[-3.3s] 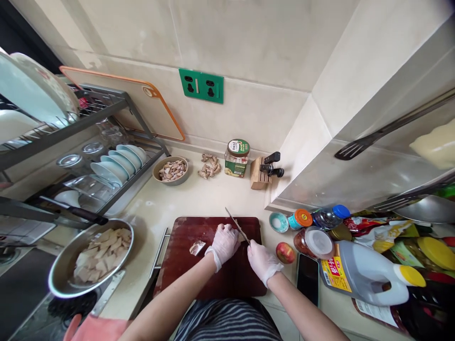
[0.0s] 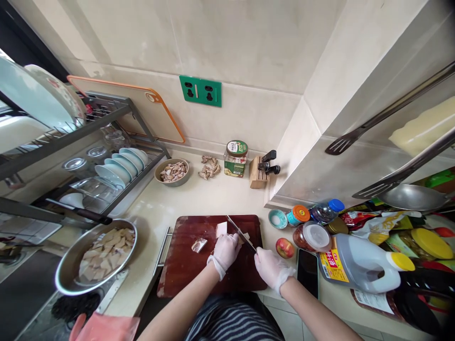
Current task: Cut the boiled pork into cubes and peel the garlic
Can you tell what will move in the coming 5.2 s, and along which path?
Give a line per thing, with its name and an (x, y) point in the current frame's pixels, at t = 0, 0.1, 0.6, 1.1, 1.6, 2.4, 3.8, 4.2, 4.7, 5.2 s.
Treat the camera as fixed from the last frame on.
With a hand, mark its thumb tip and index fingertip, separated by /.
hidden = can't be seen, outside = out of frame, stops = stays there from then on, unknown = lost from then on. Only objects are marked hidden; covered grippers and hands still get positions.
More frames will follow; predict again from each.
kitchen knife with black handle: (245, 239) (244, 236) (240, 232) (241, 234) (246, 241) (248, 241) (238, 229) (240, 233) (243, 237) (248, 243)
left hand: (239, 242)/(236, 242) (239, 242)/(237, 242) (238, 239)/(236, 237) (238, 242)/(237, 236) (233, 238)/(234, 239) (234, 237)/(235, 238) (234, 235)/(236, 234) (234, 237)/(235, 237) (239, 242)/(238, 236) (237, 242)/(236, 235)
right hand: (258, 254)/(256, 259) (256, 252)/(255, 257) (249, 248)/(248, 252) (250, 249)/(249, 255) (259, 259)/(258, 266) (259, 261)/(258, 269) (248, 246)/(248, 251) (249, 250)/(249, 256) (251, 257)/(250, 262) (260, 262)/(260, 269)

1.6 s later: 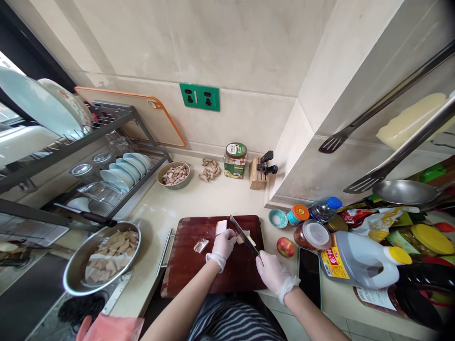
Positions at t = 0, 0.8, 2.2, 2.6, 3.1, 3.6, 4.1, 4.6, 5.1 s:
kitchen knife with black handle: (247, 241) (248, 240) (239, 229) (241, 233) (243, 237) (248, 242) stops
right hand: (259, 257)/(259, 264) (260, 259)/(259, 267) (249, 245)/(249, 250) (250, 249)/(250, 255) (252, 256)/(251, 261) (261, 261)/(261, 268) (263, 259)/(264, 266) stops

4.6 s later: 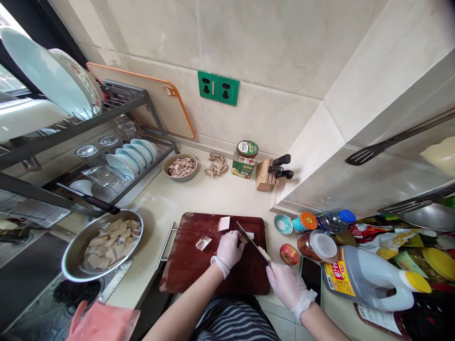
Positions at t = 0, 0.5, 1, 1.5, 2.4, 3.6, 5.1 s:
right hand: (270, 266)/(270, 274) (269, 267)/(269, 274) (267, 261)/(267, 268) (272, 262)/(273, 270) (270, 258)/(271, 265) (265, 265)/(264, 272) (267, 257)/(267, 264)

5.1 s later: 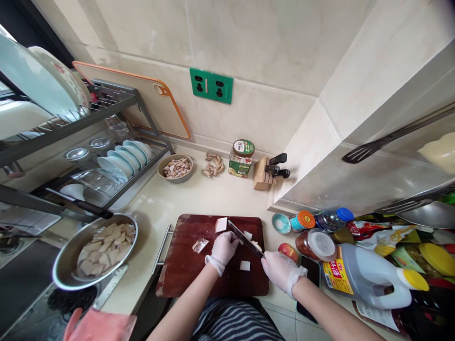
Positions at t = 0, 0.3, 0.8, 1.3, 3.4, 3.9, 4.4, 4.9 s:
kitchen knife with black handle: (248, 243) (249, 242) (256, 244) hidden (249, 256) (254, 259) (253, 258) (273, 284)
boiled pork strip with brown edge: (236, 238) (238, 240) (237, 240) (238, 238) (222, 261) stops
left hand: (236, 240)/(236, 242) (237, 240)/(237, 242) (236, 238)/(237, 243) (237, 237)/(238, 243) (245, 242)/(245, 238) (240, 253)/(244, 255) (244, 237)/(245, 239) (210, 223)/(214, 221)
right hand: (264, 258)/(265, 264) (265, 257)/(266, 263) (274, 257)/(276, 262) unknown

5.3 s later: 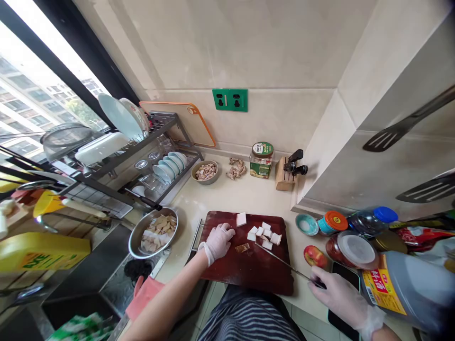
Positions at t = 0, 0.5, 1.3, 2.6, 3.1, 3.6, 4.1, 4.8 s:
kitchen knife with black handle: (289, 266) (276, 257) (271, 261) (267, 252) (260, 238) (260, 238) (262, 241) (251, 226)
white block of boiled pork: (241, 219) (241, 219) (244, 227) (250, 237) stops
left hand: (227, 242)/(233, 237) (241, 254)/(242, 252) (243, 233)/(243, 221) (250, 242)/(248, 235) stops
right hand: (312, 281)/(314, 286) (290, 273)/(292, 278) (281, 283)/(280, 278) (279, 276)/(276, 273) (269, 255)/(267, 259) (271, 255)/(270, 261) (272, 258)/(272, 265) (261, 243)/(261, 249)

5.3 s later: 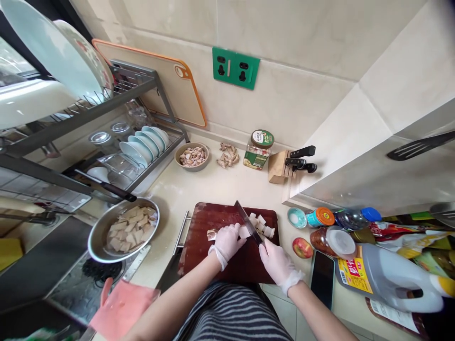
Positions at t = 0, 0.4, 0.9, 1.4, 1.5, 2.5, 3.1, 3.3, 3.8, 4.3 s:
kitchen knife with black handle: (252, 228) (253, 232) (254, 232) (244, 221) (246, 225) (252, 234) (246, 225) (246, 226) (243, 223) (249, 230)
right hand: (263, 244)/(262, 249) (265, 248)/(264, 253) (265, 247)/(264, 254) (253, 237)/(253, 242) (253, 238)/(252, 242) (263, 250)/(261, 256) (258, 240)/(257, 245) (259, 241)/(257, 246) (253, 237)/(253, 241) (262, 247)/(262, 253)

